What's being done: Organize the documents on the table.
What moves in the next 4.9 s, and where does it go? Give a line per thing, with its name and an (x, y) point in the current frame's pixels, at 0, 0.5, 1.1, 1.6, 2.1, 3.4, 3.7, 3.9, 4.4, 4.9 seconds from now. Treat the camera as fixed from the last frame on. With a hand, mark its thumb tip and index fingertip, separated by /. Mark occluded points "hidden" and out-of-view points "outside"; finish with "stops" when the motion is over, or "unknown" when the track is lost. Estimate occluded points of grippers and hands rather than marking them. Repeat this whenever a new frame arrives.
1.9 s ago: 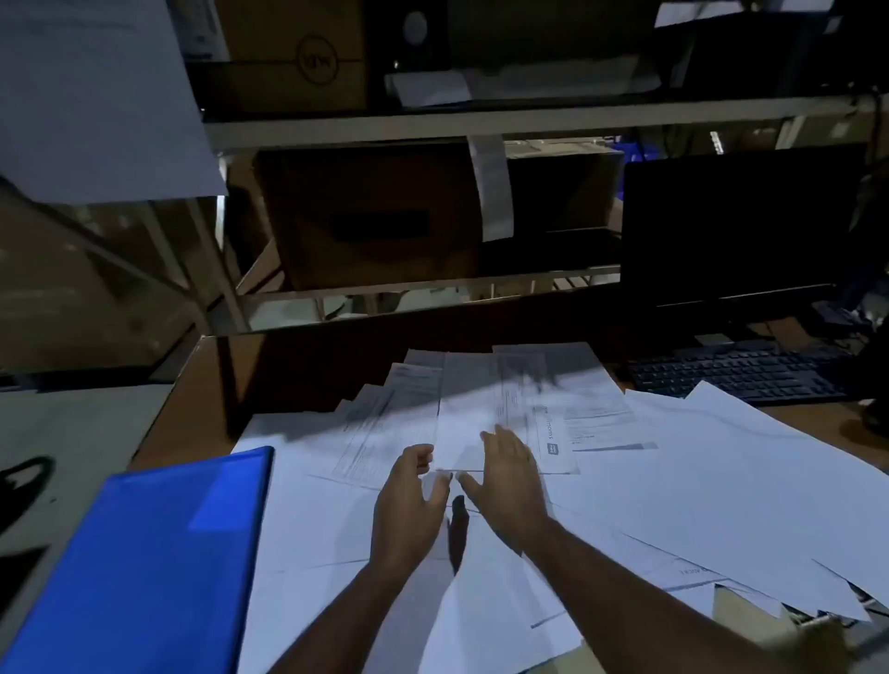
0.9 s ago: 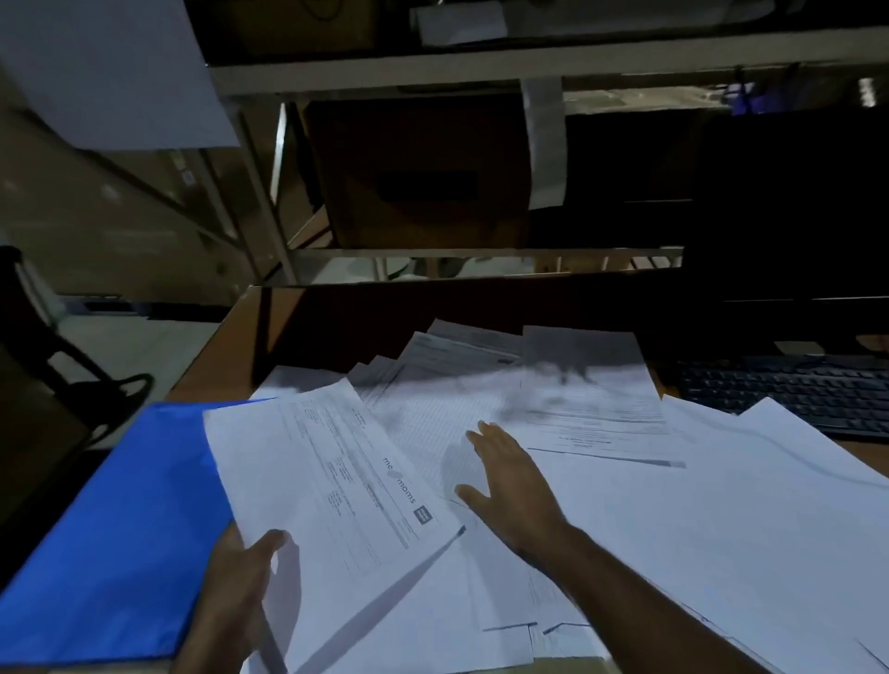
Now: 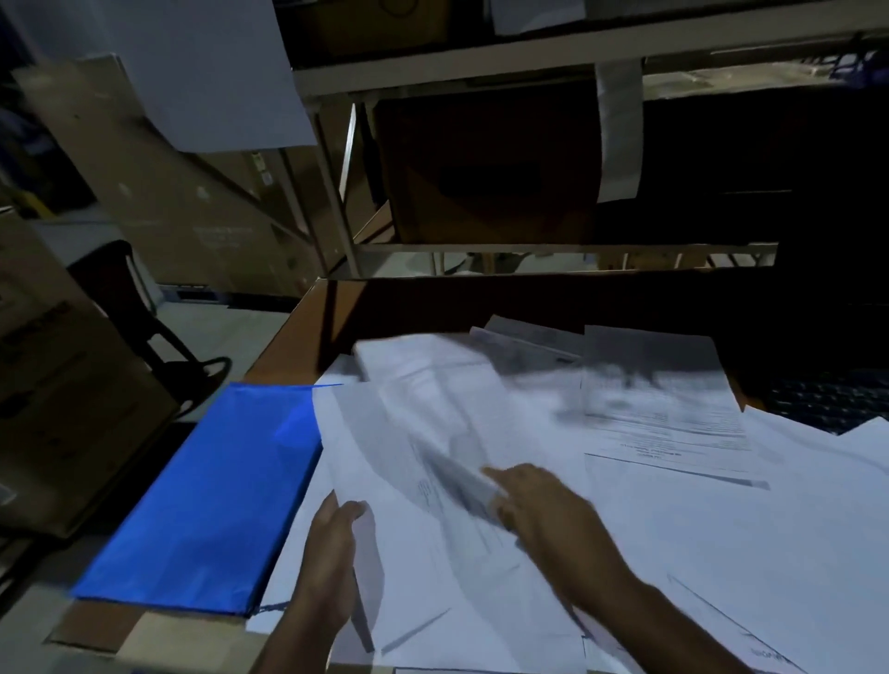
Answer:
stack of printed forms: (403, 507) (420, 506) (420, 460) (439, 486) (472, 490) hidden (435, 471) (438, 486) (458, 487) (437, 490)
printed sheet with grid table: (444, 424) (424, 493) (421, 453) (440, 483) (473, 483) hidden (420, 371) (377, 419) hidden hidden
printed sheet with grid table: (664, 403) (664, 403) (664, 403) (664, 403) (644, 436) (492, 498) (487, 489) (481, 441) (462, 478) (442, 478)
left hand: (367, 499)/(370, 478) (331, 448)/(382, 455) (375, 449)/(386, 435) (402, 469)/(408, 461) (430, 473)/(431, 464) unknown
right hand: (499, 498)/(479, 458) (438, 548)/(443, 502) (488, 448)/(508, 424) (580, 438)/(590, 415) (653, 439)/(661, 421) (481, 449)/(503, 378) (532, 410)/(533, 409) (553, 418)/(557, 429) (534, 462)/(535, 469) (546, 452)/(595, 421)

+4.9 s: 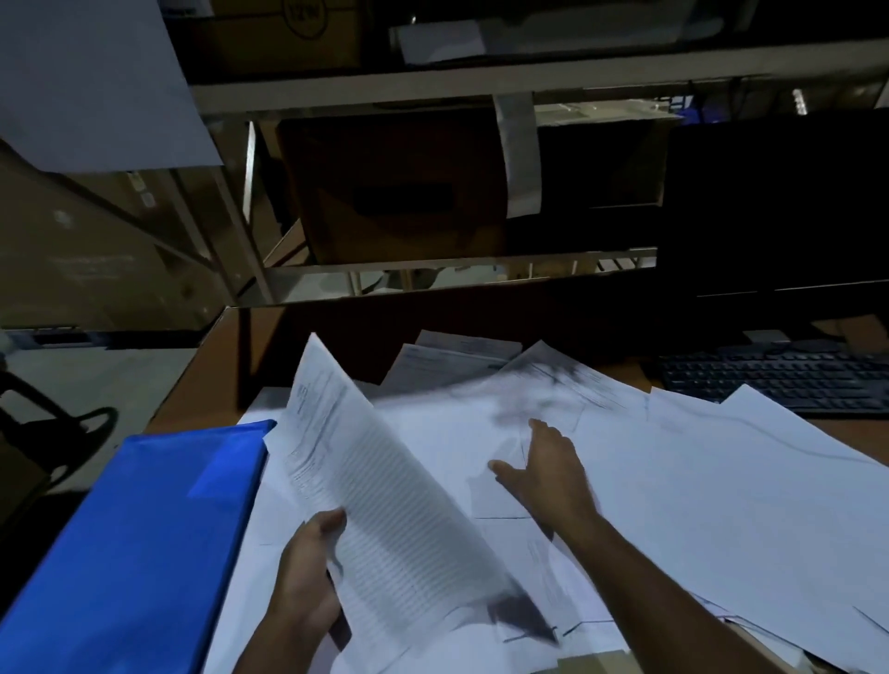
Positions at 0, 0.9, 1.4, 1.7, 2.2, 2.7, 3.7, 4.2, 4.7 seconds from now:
stack of printed forms: (389, 514) (417, 513) (400, 530) (407, 514) (393, 500) (394, 402) (424, 490) (428, 497) (419, 477)
printed sheet with grid table: (392, 500) (416, 506) (357, 545) hidden hidden hidden hidden hidden hidden
stamped invoice sheet: (465, 445) (479, 424) (427, 436) (411, 493) (391, 493) (392, 402) (427, 486) (421, 511) (366, 398)
printed sheet with barcode: hidden hidden hidden hidden hidden (638, 505) (638, 505) (485, 432) (432, 502)
left hand: (353, 505)/(373, 501) (353, 516)/(362, 505) (346, 499)/(368, 497) (328, 488)/(353, 484) (346, 488)/(354, 473) (335, 425)/(336, 403) (380, 471)/(375, 466) (391, 474)/(396, 465) (387, 498)/(363, 525)
right hand: (491, 457)/(531, 420) (497, 430)/(503, 422) (480, 506)/(431, 478) (473, 537)/(424, 530) (433, 559)/(428, 499) (488, 401)/(486, 397) (541, 495)/(589, 447) (537, 402)/(520, 392) (532, 428)/(524, 417)

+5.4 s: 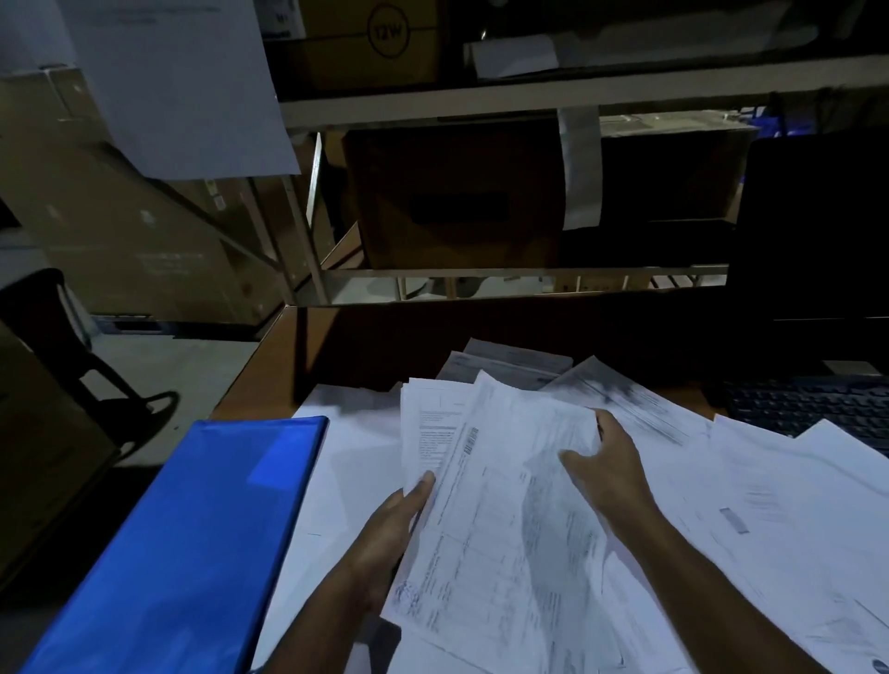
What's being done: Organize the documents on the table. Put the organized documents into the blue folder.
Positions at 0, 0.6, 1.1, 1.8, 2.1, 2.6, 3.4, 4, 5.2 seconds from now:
stack of printed forms: (486, 514) (501, 527) (482, 480) (471, 420) (460, 410) (422, 466) (415, 512) (417, 497) (408, 509)
printed sheet with barcode: (503, 528) (505, 536) (483, 483) (469, 422) (456, 413) (412, 470) (405, 515) (406, 501) (396, 514)
left hand: (435, 469)/(459, 486) (455, 506)/(459, 489) (436, 443)/(430, 431) (424, 427)/(416, 410) (422, 446)/(415, 435) (361, 460)/(363, 460) (264, 563)/(262, 567) (238, 541)/(226, 542) (234, 531)/(235, 531)
right hand: (564, 448)/(573, 418) (527, 422)/(526, 402) (548, 403)/(539, 399) (535, 412)/(540, 397) (524, 428)/(525, 412) (483, 445)/(464, 442) (468, 484)/(457, 495) (474, 488)/(459, 487) (463, 491)/(450, 495)

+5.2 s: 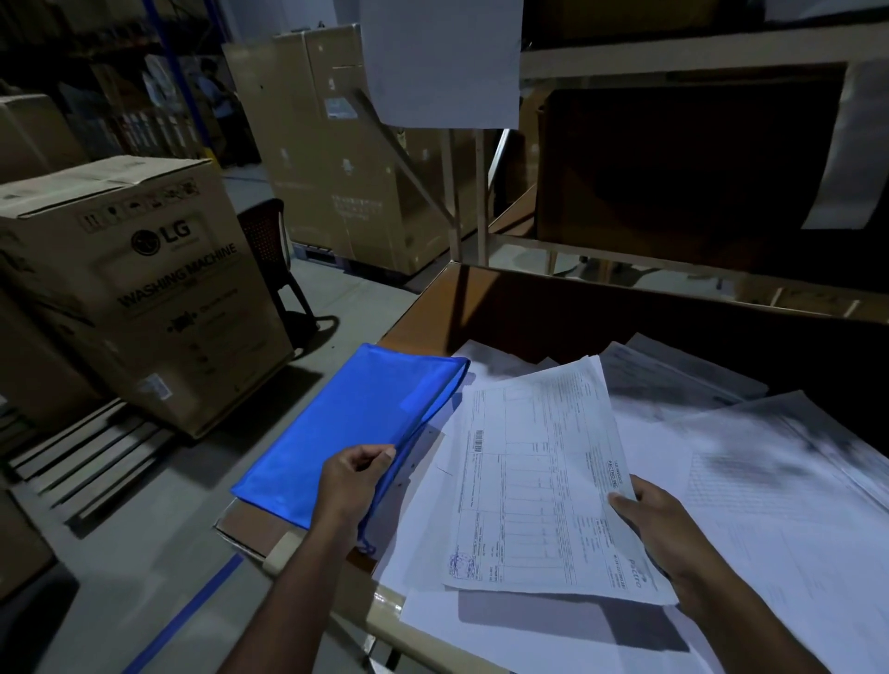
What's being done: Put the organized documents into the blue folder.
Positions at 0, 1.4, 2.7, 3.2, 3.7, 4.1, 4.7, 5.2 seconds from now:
blue zip folder: (354, 438) (363, 422) (366, 419) (367, 417) (385, 424) (379, 424) (409, 423) (373, 425)
stack of printed forms: (545, 484) (497, 432) (483, 441) (490, 433) (478, 447) (469, 449) (462, 439) hidden
printed sheet with barcode: (545, 484) (497, 432) (483, 441) (490, 433) (478, 447) (469, 449) hidden hidden
left hand: (389, 445)/(389, 446) (373, 484)/(375, 472) (361, 462)/(369, 454) (392, 488)/(396, 465) (405, 488)/(421, 464) (407, 475)/(416, 462) (426, 467)/(431, 460) (409, 469)/(410, 458)
right hand: (609, 488)/(593, 486) (557, 457)/(543, 445) (554, 450)/(540, 442) (549, 443)/(536, 435) (509, 451)/(507, 443) (508, 466)/(491, 474) (459, 457)/(457, 472) (438, 456)/(430, 453)

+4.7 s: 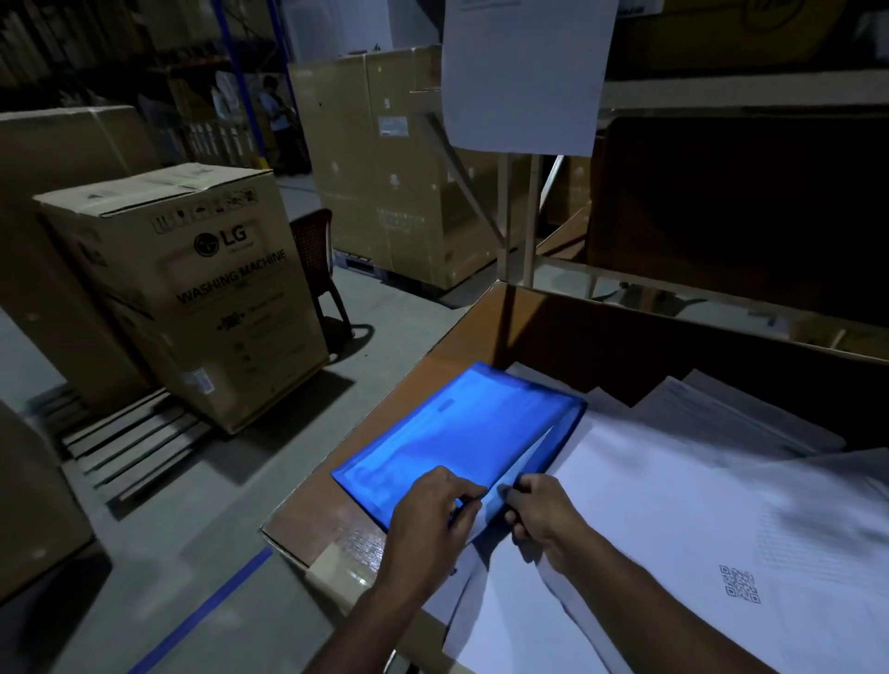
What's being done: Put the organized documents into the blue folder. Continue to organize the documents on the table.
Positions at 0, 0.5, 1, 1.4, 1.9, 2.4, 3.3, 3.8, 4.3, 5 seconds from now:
blue zip folder: (461, 445) (423, 443) (415, 453) stops
invoice papers with barcode and small QR code: (611, 493) (611, 493) (611, 493) (611, 493) (625, 464) (641, 531) (605, 515) (588, 492) (648, 556) (699, 595)
invoice sheet with QR code: hidden hidden outside outside outside outside (827, 660) (826, 553) (682, 575) (692, 593)
left hand: (476, 492)/(481, 486) (456, 492)/(458, 480) (472, 490)/(464, 464) (532, 495)/(528, 473) (513, 441)/(524, 438) (589, 489)/(585, 481) (544, 503)/(562, 472) (530, 494)/(551, 463) (605, 520)/(623, 507) (618, 519)/(628, 503)
right hand: (507, 484)/(504, 500) (484, 480)/(476, 476) (527, 557)/(560, 487) (583, 569)/(607, 512) (679, 495)/(679, 529) (793, 579)/(775, 536) (811, 559)/(808, 547) outside (804, 518)/(810, 526) (822, 515)/(819, 506)

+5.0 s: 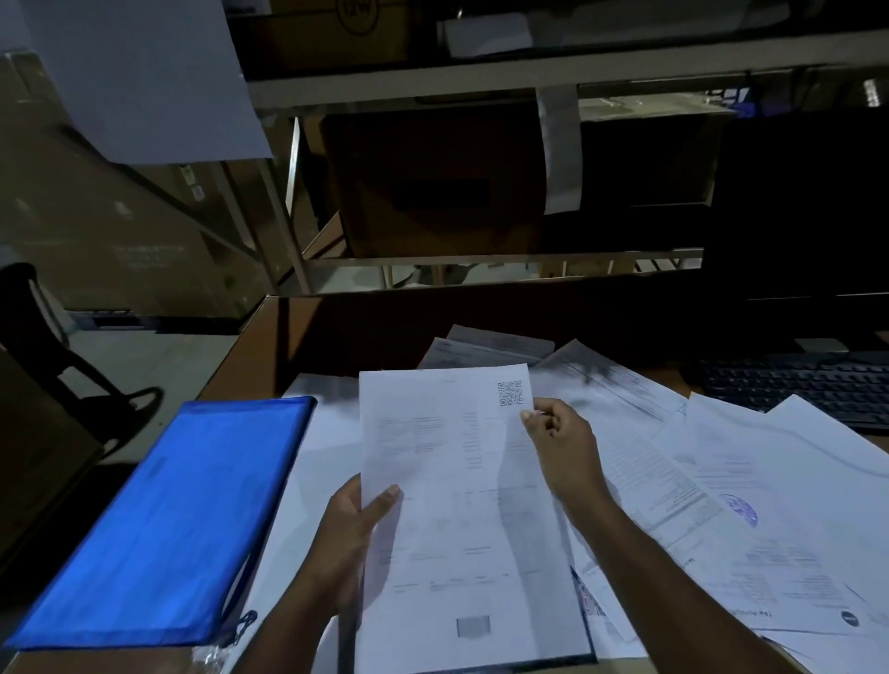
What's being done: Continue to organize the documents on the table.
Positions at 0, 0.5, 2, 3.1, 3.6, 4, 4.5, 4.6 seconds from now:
invoice papers with barcode and small QR code: (465, 511) (365, 493) (452, 523) (299, 456) (325, 478) (387, 501) (428, 519) (439, 522)
invoice sheet with QR code: (465, 511) (370, 493) hidden hidden hidden hidden hidden hidden
printed sheet with grid table: (632, 486) (608, 484) (475, 517) (303, 457) (320, 479) (372, 496) (335, 437) hidden
printed sheet with tables: hidden hidden hidden (527, 486) (509, 422) (482, 456) (442, 513) (444, 515)
left hand: (397, 482)/(404, 464) (317, 472)/(311, 456) (401, 495)/(403, 472) (250, 466)/(252, 453) (262, 474)/(267, 464) (342, 467)/(338, 457) (371, 461)/(381, 454) (392, 469)/(388, 448)
right hand: (528, 407)/(526, 401) (523, 487)/(543, 441) (531, 447)/(514, 437) (501, 547)/(506, 466) (553, 436)/(554, 406) (507, 450)/(509, 425) (504, 484)/(499, 466) (498, 486)/(492, 470)

